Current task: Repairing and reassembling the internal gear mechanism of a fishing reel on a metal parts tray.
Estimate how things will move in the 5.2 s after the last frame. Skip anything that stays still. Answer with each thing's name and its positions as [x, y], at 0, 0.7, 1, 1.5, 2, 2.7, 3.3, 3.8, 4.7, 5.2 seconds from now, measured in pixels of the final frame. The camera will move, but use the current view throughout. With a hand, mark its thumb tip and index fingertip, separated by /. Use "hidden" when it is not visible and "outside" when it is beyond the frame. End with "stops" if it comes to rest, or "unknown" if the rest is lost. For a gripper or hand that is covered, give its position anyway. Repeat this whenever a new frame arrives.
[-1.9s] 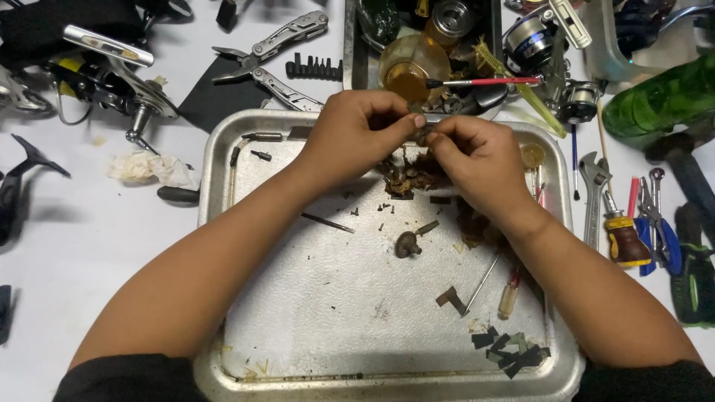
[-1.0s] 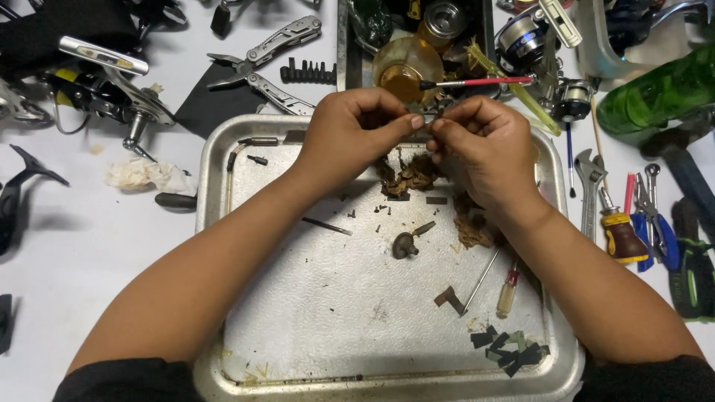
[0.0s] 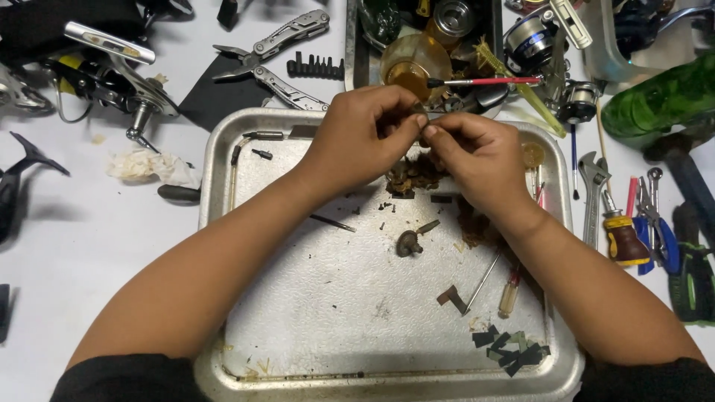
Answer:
left hand: [420, 119]/[423, 116] [416, 117]/[426, 114] [423, 126]/[429, 123] [425, 130]/[435, 133] [425, 123]/[428, 122] [424, 117]/[430, 122] [413, 126]/[414, 125] [417, 138]/[413, 132] [425, 129]/[429, 122] [427, 133]/[428, 127]
right hand: [429, 128]/[424, 127] [425, 129]/[418, 142] [428, 133]/[431, 153] [430, 140]/[441, 164] [426, 130]/[422, 146] [423, 130]/[415, 148] [429, 129]/[419, 140] [422, 141]/[424, 148] [447, 127]/[440, 129] [443, 128]/[433, 131]

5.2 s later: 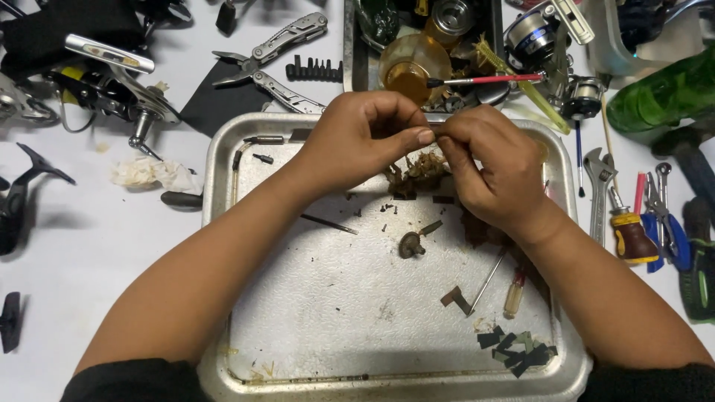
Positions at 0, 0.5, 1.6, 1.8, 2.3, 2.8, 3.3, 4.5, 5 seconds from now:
left hand: [427, 135]/[427, 129] [429, 131]/[430, 128] [437, 130]/[441, 129] [437, 133]/[439, 135] [438, 133]/[435, 134] [440, 130]/[441, 130] [433, 128]/[432, 119] [435, 123]/[434, 114] [430, 117]/[435, 115]
right hand: [443, 130]/[433, 133] [441, 129]/[430, 134] [453, 126]/[443, 135] [450, 134]/[440, 135] [449, 131]/[439, 139] [462, 123]/[448, 131] [439, 130]/[434, 134] [439, 136]/[434, 139] [432, 136]/[428, 139]

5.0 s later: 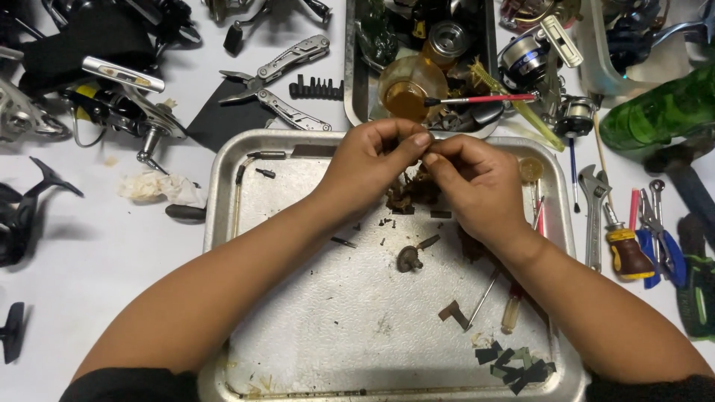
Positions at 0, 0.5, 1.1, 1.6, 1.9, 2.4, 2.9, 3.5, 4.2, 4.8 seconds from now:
small thin metal reel part: [429, 150] hidden hidden [441, 139] [440, 137] [437, 137] [441, 137] [439, 137] [435, 143] [435, 143]
left hand: [425, 136]/[430, 134] [427, 133]/[432, 131] [432, 141]/[434, 132] [409, 109]/[414, 104] [416, 117]/[411, 106] [419, 131]/[424, 118] [414, 138]/[423, 110] [401, 141]/[415, 110] [411, 130]/[412, 121] [414, 139]/[420, 123]
right hand: [428, 153]/[424, 156] [425, 154]/[423, 159] [435, 149]/[432, 159] [444, 147]/[440, 154] [447, 140]/[444, 146] [448, 140]/[448, 144] [446, 138]/[447, 141] [446, 136]/[445, 138] [441, 152]/[434, 161] [443, 143]/[439, 154]

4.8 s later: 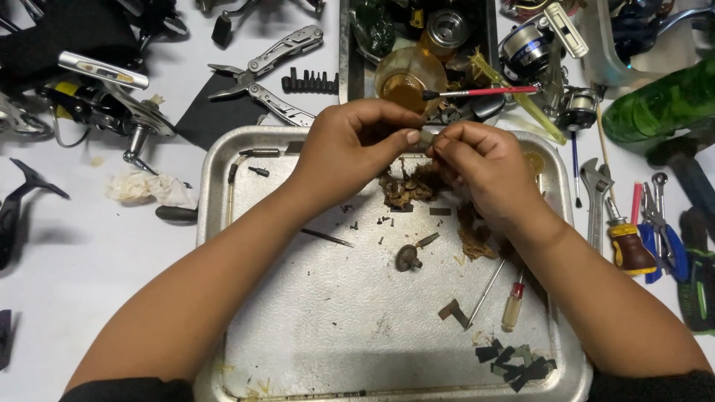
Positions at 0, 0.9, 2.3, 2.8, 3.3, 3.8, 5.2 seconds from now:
small grey-green sandpaper piece: [425, 140] [427, 135] [429, 132] [425, 124] [423, 125] [427, 130] [429, 133]
left hand: [413, 136]/[419, 119] [423, 140]/[424, 102] [431, 137]/[434, 136] [420, 129]/[427, 136] [418, 132]/[429, 137] [427, 135]/[434, 137] [430, 133]/[434, 144]
right hand: [443, 139]/[438, 150] [425, 151]/[424, 154] [436, 144]/[429, 155] [429, 149]/[421, 160] [427, 152]/[422, 162] [435, 150]/[431, 166] [433, 159]/[429, 174]

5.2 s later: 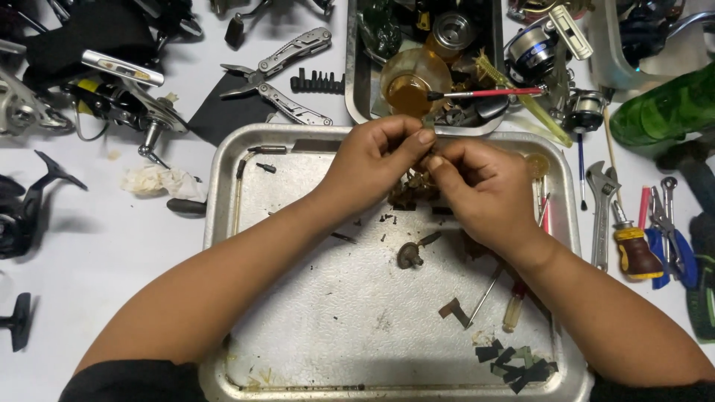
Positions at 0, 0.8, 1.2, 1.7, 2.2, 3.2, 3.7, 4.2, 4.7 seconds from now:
small grey-green sandpaper piece: [430, 131] [434, 138] [431, 132] [417, 111] [425, 126] [426, 132] [428, 137] [424, 136] [424, 127]
small thin metal reel part: hidden [435, 150] [433, 147] [438, 134] [435, 138] [438, 130] [438, 130] hidden hidden
left hand: [431, 130]/[436, 142] [434, 139]/[437, 145] [429, 130]/[433, 139] [415, 120]/[415, 124] [426, 128]/[425, 133] [415, 128]/[420, 135] [421, 143]/[425, 146] [418, 146]/[418, 151] [417, 144]/[417, 145]
right hand: [435, 157]/[431, 171] [441, 150]/[432, 167] [435, 151]/[429, 164] [445, 138]/[434, 149] [440, 141]/[432, 151] [448, 135]/[443, 127] [447, 126]/[444, 130] [429, 141]/[435, 115] [475, 110]/[462, 124]

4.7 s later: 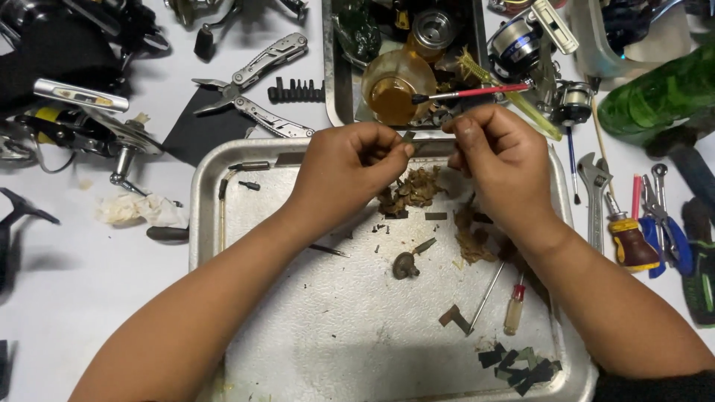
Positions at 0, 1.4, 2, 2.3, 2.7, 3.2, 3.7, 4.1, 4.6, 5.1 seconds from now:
left hand: [403, 156]/[404, 157] [413, 144]/[409, 130] [417, 144]/[418, 140] [415, 142]/[419, 147] [415, 146]/[419, 141] [410, 151]/[412, 134] [411, 157]/[415, 145] [409, 151]/[413, 137] [411, 150]/[413, 138] [407, 150]/[412, 148]
right hand: [461, 117]/[448, 131] [438, 136]/[435, 134] [420, 153]/[421, 148] [420, 161]/[423, 160] [422, 158]/[425, 157] [417, 163]/[422, 162] [416, 164]/[419, 163] [421, 153]/[417, 155] [420, 157]/[418, 158] [417, 158]/[415, 162]

